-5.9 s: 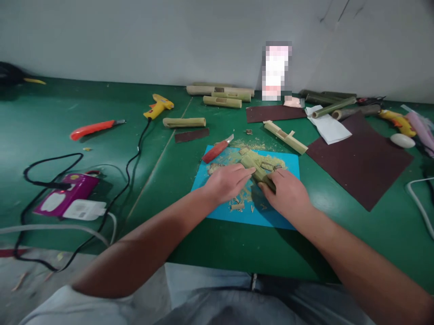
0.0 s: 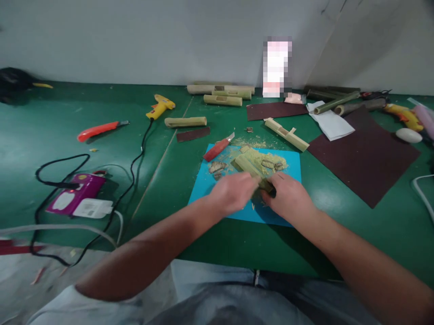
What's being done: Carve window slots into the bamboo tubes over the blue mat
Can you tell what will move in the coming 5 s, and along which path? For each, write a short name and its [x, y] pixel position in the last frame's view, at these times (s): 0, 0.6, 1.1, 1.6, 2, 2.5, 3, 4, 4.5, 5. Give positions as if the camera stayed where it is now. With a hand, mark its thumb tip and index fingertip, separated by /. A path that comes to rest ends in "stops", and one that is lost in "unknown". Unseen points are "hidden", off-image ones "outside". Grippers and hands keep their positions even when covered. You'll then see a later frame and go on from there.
thin dark carving blade: hidden hidden hidden hidden hidden hidden hidden [250, 189] [241, 179] [233, 170]
left hand: [253, 182]/[255, 181] [245, 172]/[247, 169] [252, 183]/[254, 180] [249, 177]/[252, 174] [247, 172]/[249, 172] [252, 176]/[251, 178] [256, 187]/[256, 188] [252, 180]/[254, 180] [245, 172]/[248, 171] [243, 169]/[246, 167]

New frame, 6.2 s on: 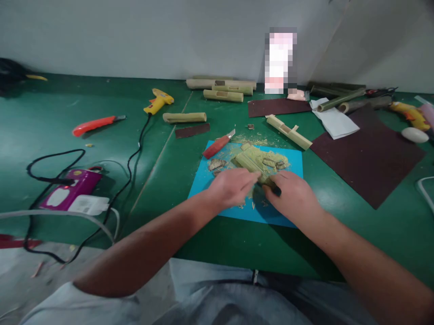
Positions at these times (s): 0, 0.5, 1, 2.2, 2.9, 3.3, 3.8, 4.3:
left hand: [253, 179]/[257, 174] [246, 170]/[251, 166] [249, 173]/[254, 168] [247, 173]/[251, 167] [244, 166]/[248, 161] [249, 173]/[254, 168] [250, 176]/[255, 172] [250, 179]/[255, 172]

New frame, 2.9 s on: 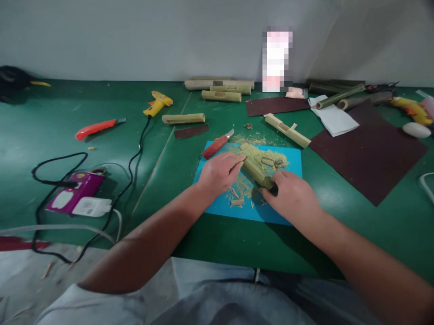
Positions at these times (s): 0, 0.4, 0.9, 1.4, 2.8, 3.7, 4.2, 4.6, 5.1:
thin dark carving blade: [235, 165] hidden hidden hidden hidden hidden hidden [249, 191] [229, 166]
left hand: [243, 165]/[247, 160] [248, 172]/[254, 167] [249, 175]/[254, 171] [249, 178]/[255, 172] [254, 187]/[259, 184] [254, 186]/[258, 183] [256, 192]/[258, 191] [254, 189]/[259, 185] [237, 164]/[241, 160]

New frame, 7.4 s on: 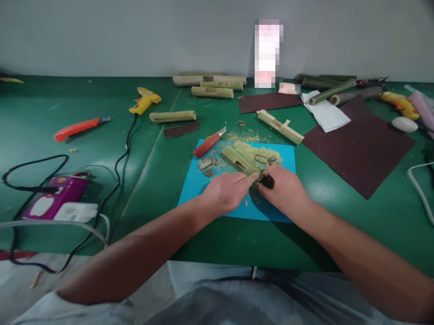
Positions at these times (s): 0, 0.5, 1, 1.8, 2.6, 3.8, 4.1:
green bamboo tube assembly: [245, 163] [246, 163] [253, 159] [246, 150] [254, 161] [263, 173] [261, 172]
thin dark carving blade: [244, 178] [246, 174] [222, 166] [204, 160] [208, 160] [229, 164] [232, 166]
left hand: [248, 185]/[258, 175] [251, 182]/[258, 173] [228, 162]/[239, 154] [208, 154]/[218, 146] [213, 154]/[223, 148] [233, 162]/[242, 160] [235, 164]/[244, 161]
right hand: [258, 182]/[265, 184] [259, 182]/[265, 184] [258, 162]/[264, 155] [241, 142]/[249, 141] [256, 164]/[260, 155] [280, 186]/[280, 177] [268, 182]/[270, 170]

